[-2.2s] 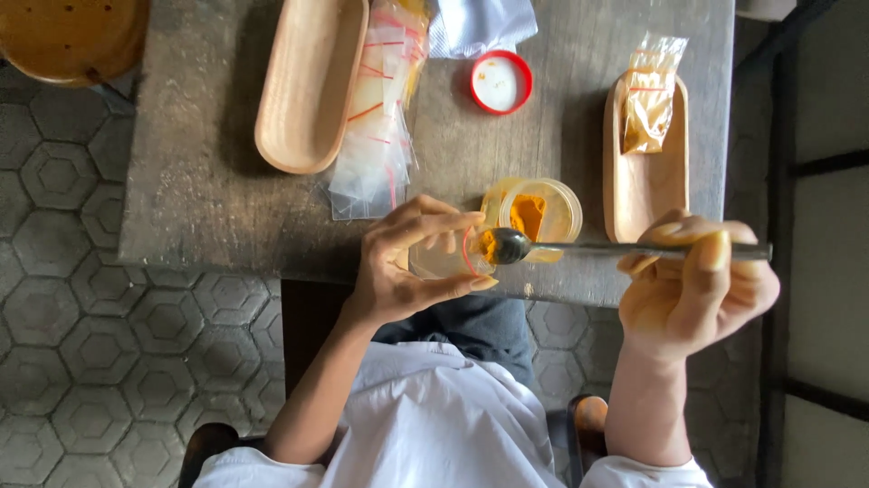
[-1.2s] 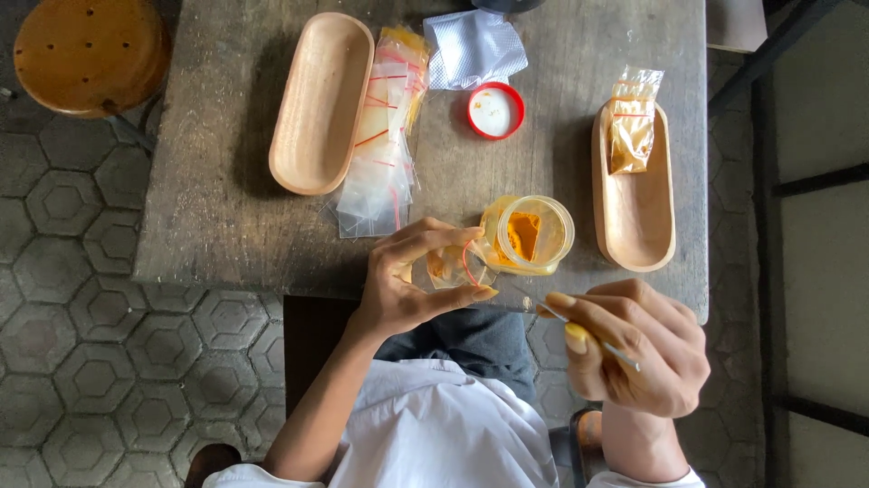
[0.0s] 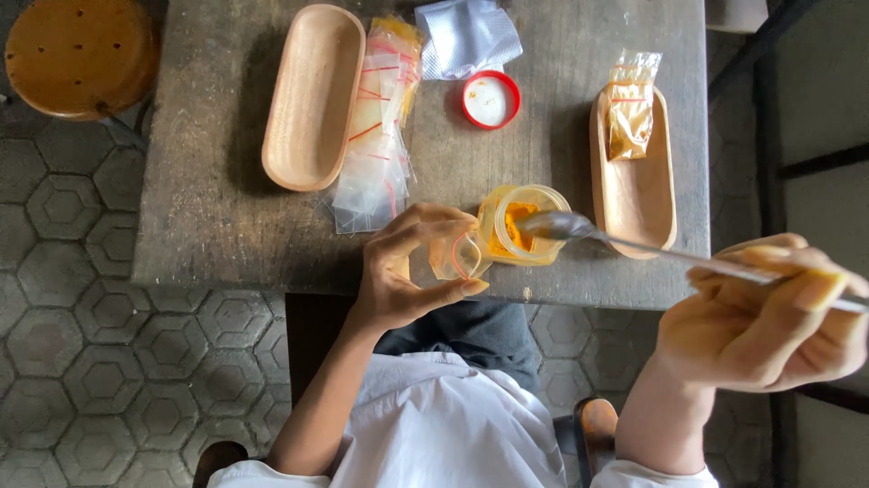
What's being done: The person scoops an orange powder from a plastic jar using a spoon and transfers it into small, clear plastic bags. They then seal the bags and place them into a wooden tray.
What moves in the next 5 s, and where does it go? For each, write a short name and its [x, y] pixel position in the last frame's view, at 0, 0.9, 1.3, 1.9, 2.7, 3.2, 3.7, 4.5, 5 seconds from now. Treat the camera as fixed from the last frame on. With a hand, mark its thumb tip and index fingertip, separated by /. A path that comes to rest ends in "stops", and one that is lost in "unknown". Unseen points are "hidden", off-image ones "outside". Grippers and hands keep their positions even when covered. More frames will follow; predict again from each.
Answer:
long metal spoon: [679, 258] [567, 218] [592, 217] [647, 212] [668, 214] [680, 216] [671, 223] [635, 234] [618, 247]
small clear zip bag with a little orange powder: [455, 256] [476, 257] [476, 256] [470, 259] [462, 258] [461, 254] [455, 254] [446, 254] [443, 256]
left hand: [484, 285]/[470, 232] [495, 296]/[490, 229] [496, 297]/[491, 230] [491, 296]/[486, 233] [485, 294]/[478, 234] [484, 285]/[474, 227] [479, 285]/[467, 225] [480, 285]/[459, 225] [478, 285]/[460, 222]
right hand: [825, 285]/[765, 272] [588, 203]/[560, 210] [628, 193]/[594, 204] [732, 186]/[689, 206] [774, 199]/[716, 209] [799, 206]/[735, 222] [792, 216]/[739, 226] [742, 226]/[692, 238] [721, 241]/[675, 271]

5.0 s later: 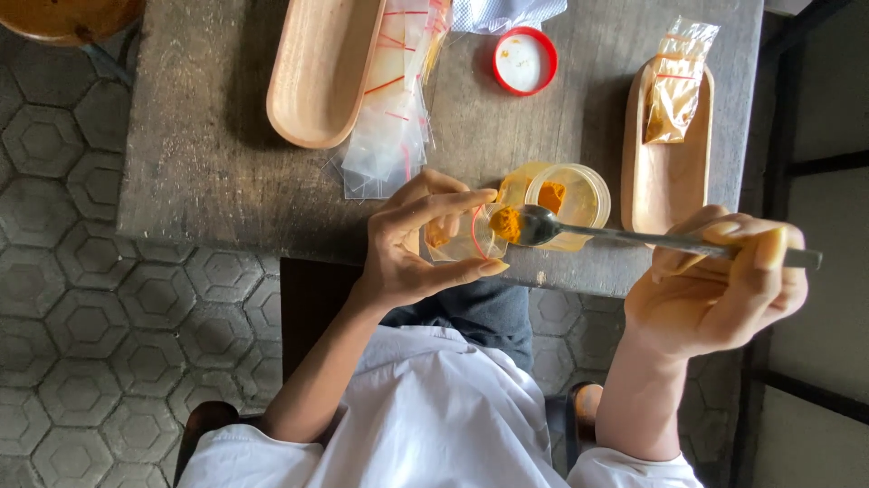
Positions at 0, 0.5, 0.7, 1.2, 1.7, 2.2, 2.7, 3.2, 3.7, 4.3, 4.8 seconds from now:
long metal spoon: [652, 240] [552, 292] [535, 306] [553, 321] [714, 305] [644, 246] [601, 227] [625, 225] [660, 219] [695, 212] [719, 220]
small clear zip bag with a little orange powder: [464, 235] [465, 232] [464, 229] [467, 226] [475, 234] [485, 238] [499, 243] [497, 246] [499, 246] [499, 243] [491, 240]
left hand: [500, 268]/[487, 199] [500, 262]/[489, 203] [496, 255]/[487, 197] [496, 253]/[484, 193] [500, 264]/[493, 204] [508, 272]/[501, 209] [522, 283]/[524, 212] [515, 287]/[516, 219] [513, 283]/[511, 225] [516, 279]/[513, 219] [510, 273]/[507, 210]
right hand: [771, 245]/[711, 271] [598, 342]/[585, 301] [558, 370]/[541, 324] [576, 404]/[567, 358] [832, 397]/[767, 337] [693, 287]/[665, 259] [611, 226]/[589, 221] [658, 207]/[626, 216] [751, 203]/[696, 217] [809, 213]/[746, 225] [858, 230]/[781, 254]

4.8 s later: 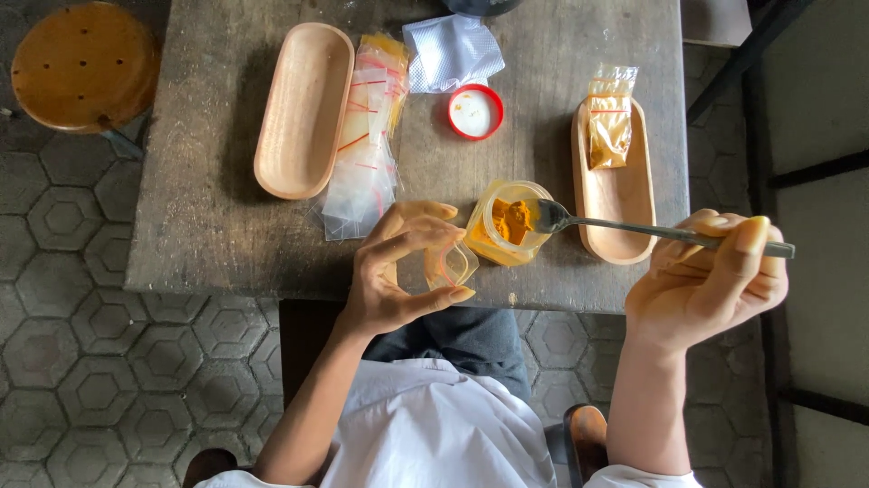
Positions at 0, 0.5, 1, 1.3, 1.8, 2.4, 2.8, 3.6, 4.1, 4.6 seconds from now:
long metal spoon: [649, 230] [640, 237] [619, 242] [607, 248] [538, 295] [491, 330] [550, 322] [640, 230] [573, 217] [563, 220]
small clear zip bag with a little orange powder: [448, 266] [445, 261] [437, 259] [436, 257] [426, 264] [428, 260] [427, 261] [453, 265] [456, 263] [451, 256]
right hand: [758, 227]/[707, 256] [758, 239]/[697, 245] [734, 238]/[672, 240] [712, 240]/[660, 248] [578, 319]/[563, 291] [510, 406]/[512, 367] [625, 383]/[585, 346] [734, 237]/[703, 225] [602, 210]/[578, 205] [589, 197]/[565, 215]

